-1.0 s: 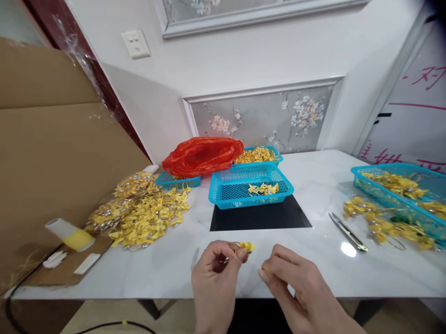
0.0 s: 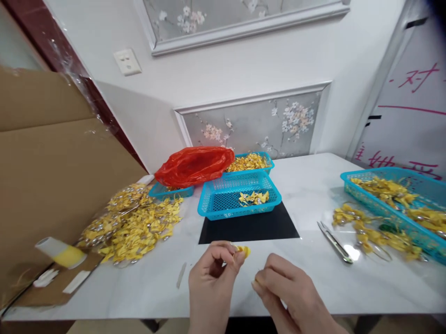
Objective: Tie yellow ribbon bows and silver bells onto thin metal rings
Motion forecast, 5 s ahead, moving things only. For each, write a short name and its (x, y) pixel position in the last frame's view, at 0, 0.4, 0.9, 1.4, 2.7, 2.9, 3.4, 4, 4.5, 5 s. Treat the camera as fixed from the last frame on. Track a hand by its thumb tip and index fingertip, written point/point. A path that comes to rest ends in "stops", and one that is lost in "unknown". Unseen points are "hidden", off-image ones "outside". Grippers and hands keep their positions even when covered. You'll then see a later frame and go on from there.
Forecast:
metal ring with yellow bow and silver bell: (242, 250) (270, 216) (252, 214) (196, 234) (218, 233) (227, 231) (245, 232) (247, 236) stops
metal thread snips: (336, 243) (336, 243) (336, 243) (336, 243) (336, 243) (336, 243) (324, 229) (261, 245) (260, 244) (266, 242)
thin yellow thread: hidden hidden hidden hidden (243, 267) (254, 261) (283, 247) hidden hidden hidden
left hand: (242, 251)/(235, 270) (268, 221)/(268, 229) (252, 216)/(246, 223) (195, 237)/(193, 239) (218, 236)/(210, 235) (226, 235)/(220, 235) (242, 238)/(241, 230) (243, 243)/(243, 233) stops
right hand: (262, 280)/(263, 303) (280, 236)/(285, 256) unknown

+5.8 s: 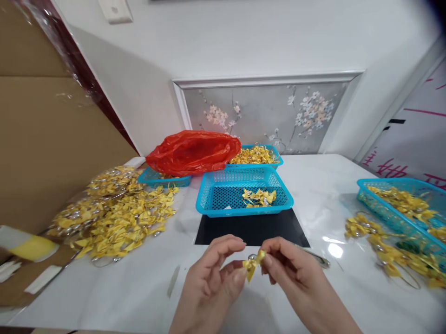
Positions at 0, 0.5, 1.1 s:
left hand: (249, 265)/(248, 250) (250, 249)/(253, 267) (238, 252)/(245, 262)
right hand: (261, 252)/(257, 263) (259, 259)/(260, 275) (247, 267)/(247, 287)

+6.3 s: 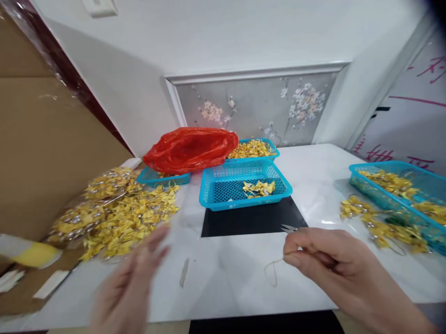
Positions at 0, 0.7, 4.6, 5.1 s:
thin yellow thread: (272, 270) (259, 263) hidden hidden
left hand: (144, 250)/(158, 233) (258, 274)/(254, 283) (224, 192)/(228, 194) (257, 179)/(255, 174)

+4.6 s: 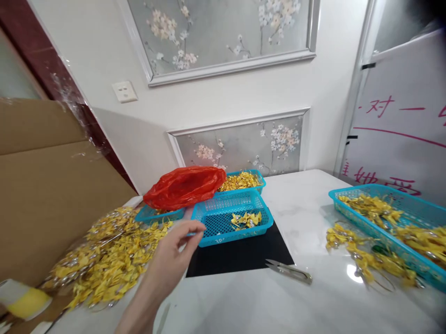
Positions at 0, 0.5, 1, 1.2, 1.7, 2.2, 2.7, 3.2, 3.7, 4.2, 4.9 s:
metal ring with yellow bow and silver bell: hidden hidden (248, 272) (239, 301) (236, 318) (233, 310) (233, 312) (234, 315) (232, 299) (237, 312) (233, 308)
left hand: (204, 231)/(210, 232) (243, 213)/(244, 208) (239, 240)/(241, 256) (231, 258)/(234, 276) (215, 281)/(226, 282) (233, 288)/(232, 313) (223, 293)/(225, 311) (231, 289)/(224, 315) (222, 290)/(229, 305) (231, 316)/outside (234, 304)/(234, 317)

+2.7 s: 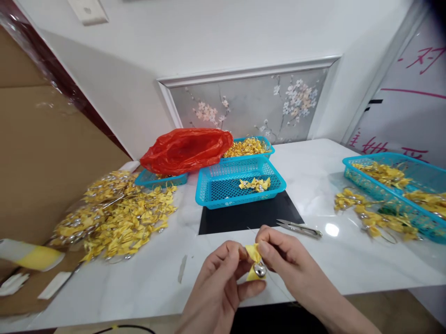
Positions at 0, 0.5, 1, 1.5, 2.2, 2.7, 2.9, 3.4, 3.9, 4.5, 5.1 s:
metal ring with yellow bow and silver bell: (255, 263) (255, 265) (252, 252) (260, 262) (253, 259) (254, 260) (251, 260) (253, 264) (253, 271) (250, 268) (255, 274)
left hand: (245, 247)/(247, 263) (251, 244)/(245, 266) (244, 245)/(250, 257) (257, 267)/(256, 280) (258, 257)/(255, 266) (250, 257)/(245, 271) (252, 262)/(247, 258) (257, 261)/(255, 278) (245, 253)/(245, 252) (243, 265)/(238, 251) (265, 288)/(244, 252)
right hand: (257, 239)/(263, 261) (254, 240)/(260, 260) (260, 252)/(265, 271) (269, 247)/(280, 269) (255, 251)/(259, 268) (258, 244)/(258, 264) (258, 251)/(258, 270) (257, 255)/(253, 269) (251, 255)/(254, 272) (262, 272)/(261, 285) (268, 269)/(270, 291)

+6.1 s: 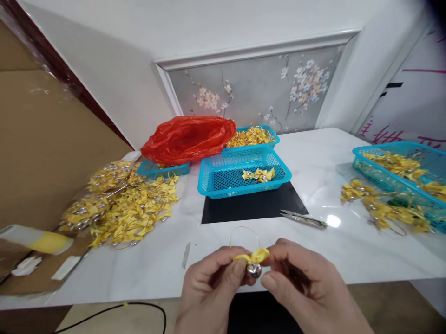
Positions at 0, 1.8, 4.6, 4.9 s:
metal ring with yellow bow and silver bell: (252, 260) (220, 247) (252, 251) (253, 251)
left hand: (249, 257)/(247, 255) (218, 250)/(217, 246) unknown
right hand: (264, 264)/(262, 277) (253, 247)/(244, 278) (263, 251)/(252, 269) (263, 248)/(252, 268)

